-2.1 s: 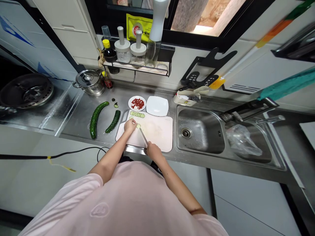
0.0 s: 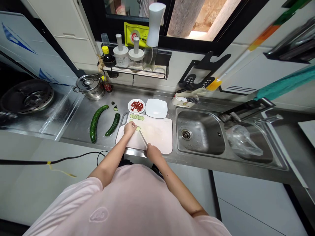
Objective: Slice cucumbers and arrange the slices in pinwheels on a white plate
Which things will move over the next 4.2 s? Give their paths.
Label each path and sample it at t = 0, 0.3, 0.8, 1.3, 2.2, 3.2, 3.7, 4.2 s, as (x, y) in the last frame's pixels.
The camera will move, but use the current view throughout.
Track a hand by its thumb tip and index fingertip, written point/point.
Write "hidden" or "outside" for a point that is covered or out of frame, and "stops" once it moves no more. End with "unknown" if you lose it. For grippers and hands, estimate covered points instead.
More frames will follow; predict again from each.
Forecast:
kitchen knife: (144, 138) (144, 139) (142, 136) (142, 136) (145, 140) (160, 134) stops
cucumber slice: (138, 128) (138, 129) (137, 128) (138, 128) (138, 129) (138, 127) (139, 128) (130, 122)
right hand: (149, 149)/(148, 149) (149, 149)/(148, 148) (147, 144)/(146, 145) (147, 145)/(146, 145) (149, 152)/(149, 151) (162, 143)/(162, 144) stops

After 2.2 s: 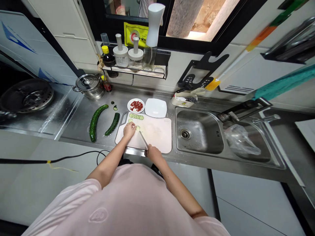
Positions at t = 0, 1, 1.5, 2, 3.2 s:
kitchen knife: (144, 140) (159, 133) stops
cucumber slice: (138, 128) (138, 127) (138, 127) (130, 122) (131, 120)
left hand: (135, 127)/(135, 126) (137, 128)/(137, 126) (137, 128)/(137, 127) (131, 123)/(129, 123) (132, 121)/(132, 118)
right hand: (149, 151)/(149, 150) (161, 142)/(162, 143) stops

